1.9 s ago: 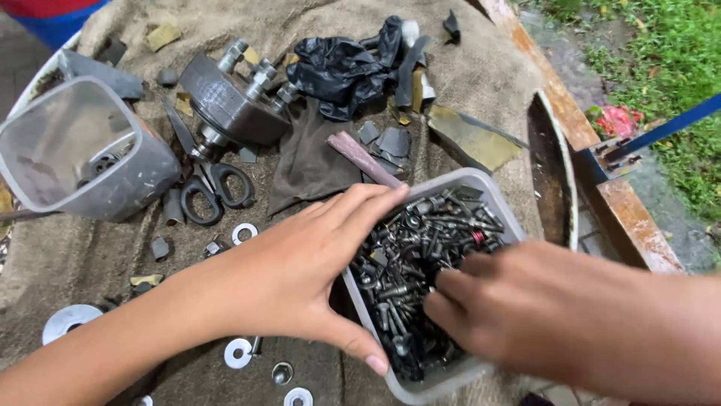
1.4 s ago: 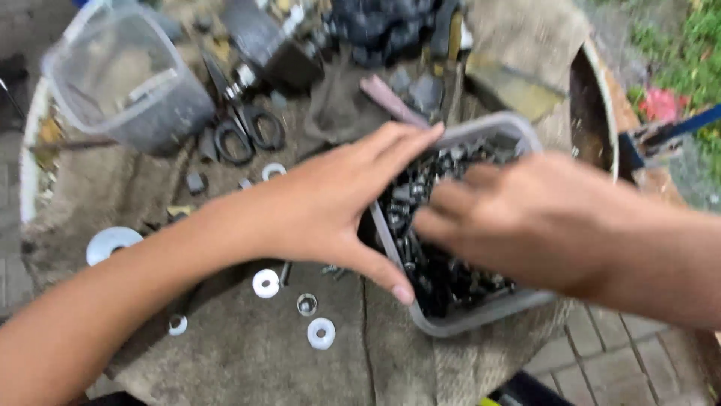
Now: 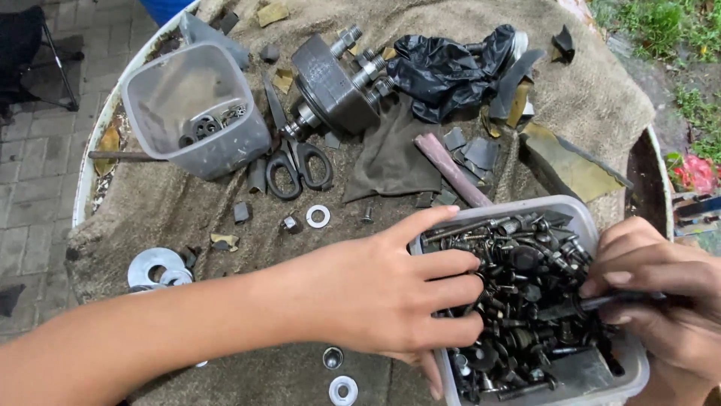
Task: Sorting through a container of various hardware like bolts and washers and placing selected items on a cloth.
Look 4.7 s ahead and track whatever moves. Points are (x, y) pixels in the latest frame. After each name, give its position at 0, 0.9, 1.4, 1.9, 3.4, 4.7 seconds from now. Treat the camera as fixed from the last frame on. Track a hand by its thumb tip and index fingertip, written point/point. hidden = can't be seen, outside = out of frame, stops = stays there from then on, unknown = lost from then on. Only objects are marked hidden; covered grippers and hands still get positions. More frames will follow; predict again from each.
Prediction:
plastic tub of bolts: (530, 304) (530, 306) (527, 305) (526, 306) (522, 310) (508, 301)
long dark flanged bolt: (597, 303) (545, 278) hidden hidden hidden hidden
left hand: (459, 373)/(460, 320) (466, 404)/(470, 322) (459, 405)/(465, 317) outside/(466, 317) (411, 300)/(441, 299) (434, 296)/(436, 291)
right hand: (614, 319)/(619, 277) (610, 269)/(573, 268) (561, 305)/(528, 296) (571, 309)/(548, 310) (531, 225)/(494, 264) (542, 267)/(494, 289)

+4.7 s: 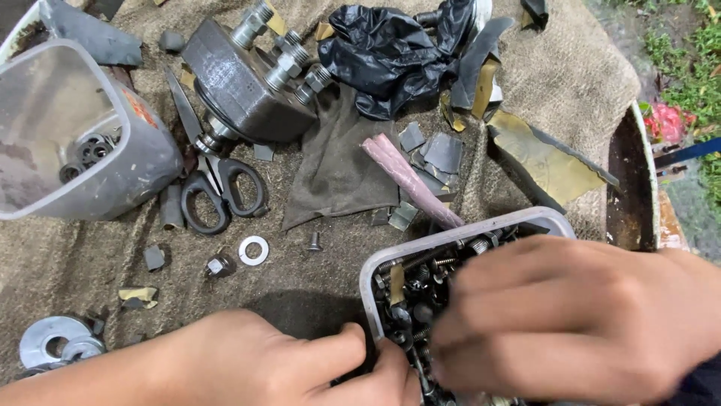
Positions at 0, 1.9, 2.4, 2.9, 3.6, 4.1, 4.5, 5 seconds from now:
plastic tub of bolts: (479, 321) (502, 311) (495, 326) (495, 326) (495, 326) (500, 334) (481, 331) (480, 324)
long dark flanged bolt: hidden (469, 248) hidden hidden (492, 252) hidden hidden hidden
left hand: (382, 364)/(388, 349) (342, 383)/(319, 395) unknown
right hand: (507, 399)/(449, 381) (572, 243)/(522, 230) (462, 342)/(446, 345) (489, 304)/(460, 309) (567, 188)/(516, 200) (469, 290)/(424, 248) (462, 337)/(439, 321) outside

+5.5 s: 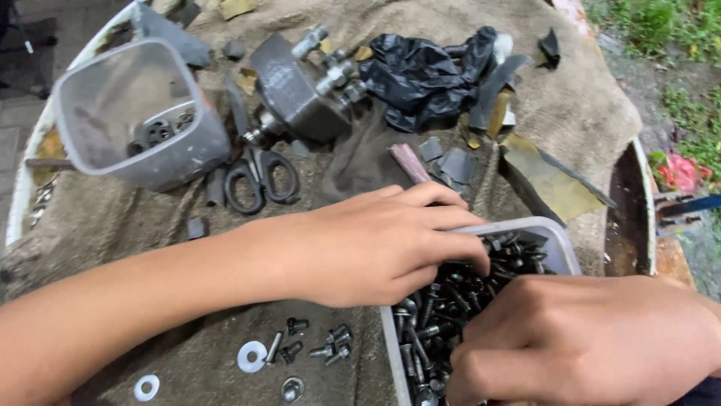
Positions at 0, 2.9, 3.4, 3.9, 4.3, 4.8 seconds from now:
plastic tub of bolts: (484, 321) (502, 306) (503, 312) stops
left hand: (430, 266)/(476, 271) (487, 354)/(434, 340) (467, 307)/(417, 307) (469, 311)/(435, 300) (470, 306)/(429, 300) (469, 300)/(426, 300)

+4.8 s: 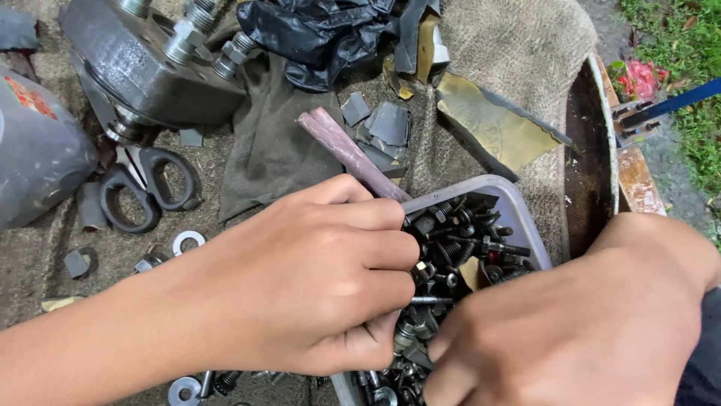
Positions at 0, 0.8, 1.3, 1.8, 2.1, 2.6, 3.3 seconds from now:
plastic tub of bolts: (451, 293) (447, 297) (450, 301) (447, 299) (440, 295) (473, 312) (472, 309)
long dark flanged bolt: hidden hidden hidden (589, 393) outside (650, 373) (661, 368)
left hand: (401, 303)/(350, 312) (400, 316)/(350, 317) (402, 315)/(351, 314) (540, 394)/(536, 381) outside/(558, 402) (580, 374)/(570, 397) (562, 294)/(541, 302)
right hand: outside/(542, 397) outside/(508, 394) outside/(552, 368) outside outside unknown

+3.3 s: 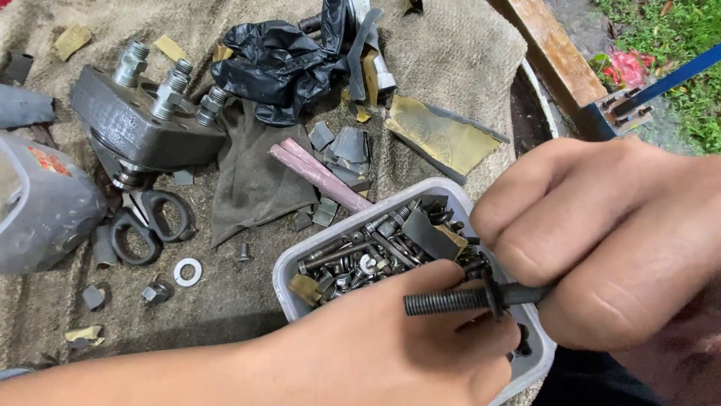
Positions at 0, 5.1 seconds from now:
left hand: (488, 271)/(465, 278) outside

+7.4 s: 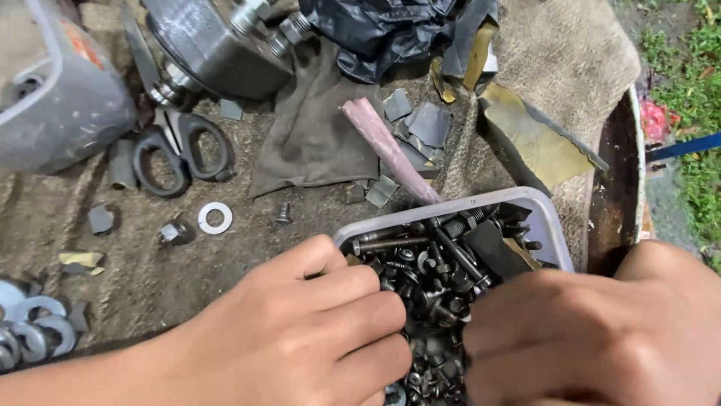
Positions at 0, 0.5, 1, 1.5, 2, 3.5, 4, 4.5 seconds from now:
left hand: (402, 358)/(367, 365) (400, 342)/(355, 353) (408, 348)/(372, 346) (406, 342)/(384, 336) (399, 342)/(385, 336) (401, 329)/(363, 342) (404, 341)/(362, 345) (417, 369)/(355, 360)

